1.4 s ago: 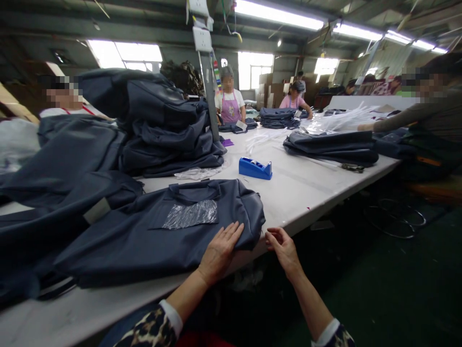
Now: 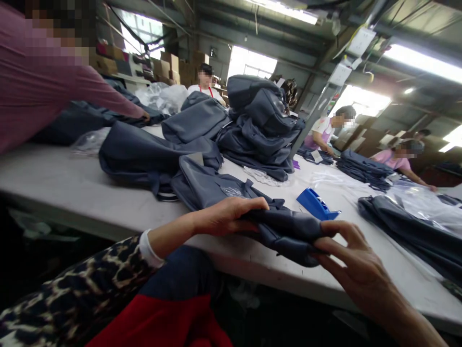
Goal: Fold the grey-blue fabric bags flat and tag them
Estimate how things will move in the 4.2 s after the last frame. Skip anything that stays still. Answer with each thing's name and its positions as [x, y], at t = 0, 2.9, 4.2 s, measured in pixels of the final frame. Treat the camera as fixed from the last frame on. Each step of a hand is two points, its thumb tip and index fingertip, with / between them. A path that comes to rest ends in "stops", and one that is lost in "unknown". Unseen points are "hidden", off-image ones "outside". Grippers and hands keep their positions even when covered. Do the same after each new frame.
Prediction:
grey-blue fabric bag with clear pocket: [242, 207] [267, 217] [240, 207]
left hand: [259, 228]/[267, 218] [275, 261]/[271, 266] [205, 205]/[216, 215]
right hand: [314, 247]/[311, 247] [237, 229]/[237, 199] [225, 216]/[230, 203]

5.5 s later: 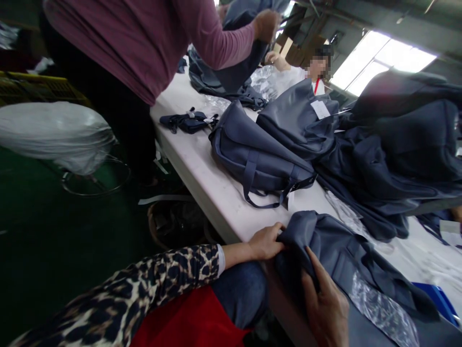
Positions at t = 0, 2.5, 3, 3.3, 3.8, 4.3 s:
grey-blue fabric bag with clear pocket: [361, 284] outside [354, 285] [357, 291] [352, 283] [354, 278]
left hand: [289, 249]/[287, 232] [334, 278]/[323, 280] [296, 244]/[298, 232] [311, 260]/[311, 238] [301, 323]/[336, 296] [296, 287]/[310, 292]

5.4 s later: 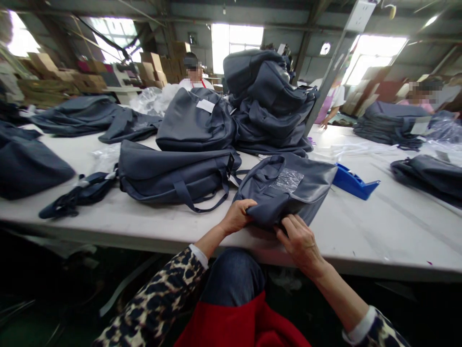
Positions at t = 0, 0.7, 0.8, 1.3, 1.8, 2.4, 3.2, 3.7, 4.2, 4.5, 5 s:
grey-blue fabric bag with clear pocket: [285, 190] [288, 192] [285, 193] [283, 194] [287, 208] [281, 200] [282, 205] [278, 204] [277, 204] [277, 204] [264, 203]
left hand: [257, 217]/[257, 216] [241, 204]/[243, 184] [239, 209]/[234, 190] [263, 226]/[261, 220] [241, 229]/[242, 218] [236, 227]/[238, 219] [244, 217]/[245, 208] [232, 206]/[239, 205] [234, 210]/[240, 205] stops
right hand: [277, 226]/[278, 230] [267, 223]/[268, 214] [272, 215]/[275, 196] [272, 211]/[271, 199] [255, 239]/[255, 232] [233, 180]/[241, 181] [248, 163]/[255, 171] [249, 164]/[254, 171] [250, 162]/[255, 170] [249, 162]/[255, 170] [252, 163]/[253, 159]

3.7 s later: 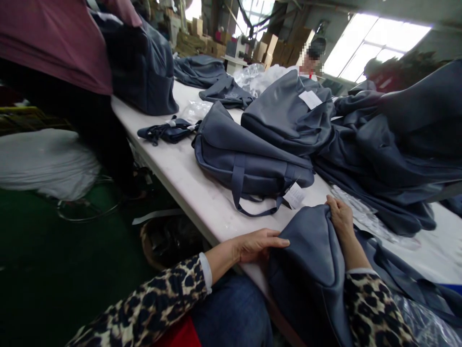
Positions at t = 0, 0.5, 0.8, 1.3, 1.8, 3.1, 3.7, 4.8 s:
grey-blue fabric bag with clear pocket: [354, 289] [350, 288] [352, 288] [346, 286] [355, 290] [363, 304] [378, 327] outside
left hand: [287, 244]/[293, 245] [288, 253]/[294, 245] [293, 253]/[291, 245] [290, 255]/[291, 246] [289, 256]/[291, 245] [291, 262]/[298, 250] [299, 251]/[302, 245] [297, 255]/[300, 251]
right hand: [327, 196]/[325, 207] [330, 194]/[327, 206] [331, 194]/[328, 206] [345, 203]/[344, 196] [318, 293]/[329, 252] [339, 317]/[342, 320] [304, 319]/[320, 291] [297, 257]/[303, 267]

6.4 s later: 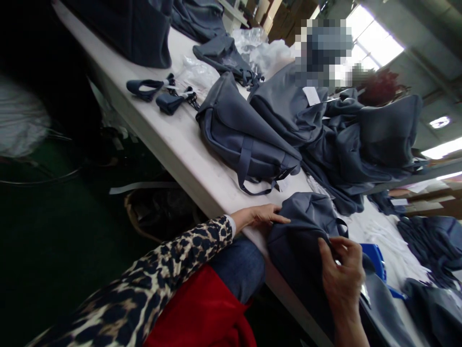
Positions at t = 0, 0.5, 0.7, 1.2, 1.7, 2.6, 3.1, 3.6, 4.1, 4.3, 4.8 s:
grey-blue fabric bag with clear pocket: [339, 278] [342, 275] [339, 275] [340, 276] [343, 280] [344, 280] [348, 286] [340, 282] [351, 287] [375, 304] [401, 335]
left hand: [295, 223]/[295, 221] [294, 218]/[290, 216] [292, 219]/[292, 220] [293, 222]/[293, 224] [291, 232]/[293, 230] [299, 236]/[299, 230] [297, 231]/[298, 225] [282, 226]/[281, 222] [300, 229]/[296, 229] [313, 234]/[316, 225] [325, 283]/[324, 268]
right hand: [322, 241]/[334, 242] [301, 244]/[308, 240] [301, 242]/[318, 240] [309, 240]/[325, 236] [317, 241]/[325, 246] [334, 264]/[350, 260] [313, 256]/[322, 248] [283, 260]/[287, 246] [307, 275]/[329, 261] [341, 299]/[356, 284] [364, 340]/[362, 324]

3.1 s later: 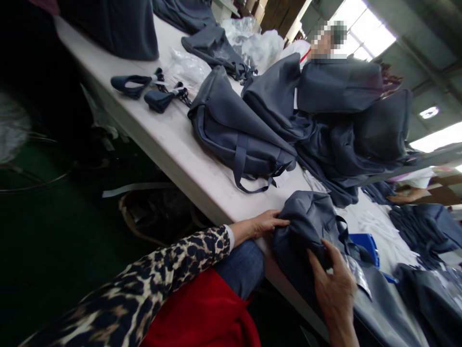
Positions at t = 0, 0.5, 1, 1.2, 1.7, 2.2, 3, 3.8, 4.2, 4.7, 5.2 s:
grey-blue fabric bag with clear pocket: [343, 275] [336, 271] [345, 276] [368, 291] [392, 317] [389, 319] [368, 309] [324, 238] [326, 242] [334, 246] [333, 243]
left hand: [294, 225]/[294, 219] [279, 221]/[278, 217] [297, 224]/[293, 224] [310, 228]/[312, 219] [321, 274]/[320, 260] [320, 289]/[334, 278] [307, 233]/[304, 233] [297, 253]/[304, 235] [305, 272]/[310, 253] [317, 274]/[312, 273] [322, 276]/[315, 272]
right hand: [310, 249]/[318, 240] [281, 254]/[285, 240] [304, 267]/[325, 253] [337, 287]/[350, 273] [358, 324]/[356, 309] [347, 327]/[345, 311] [321, 323]/[323, 302] [321, 284]/[311, 263] [317, 301]/[321, 273] [340, 302]/[344, 297] [313, 279]/[311, 274]

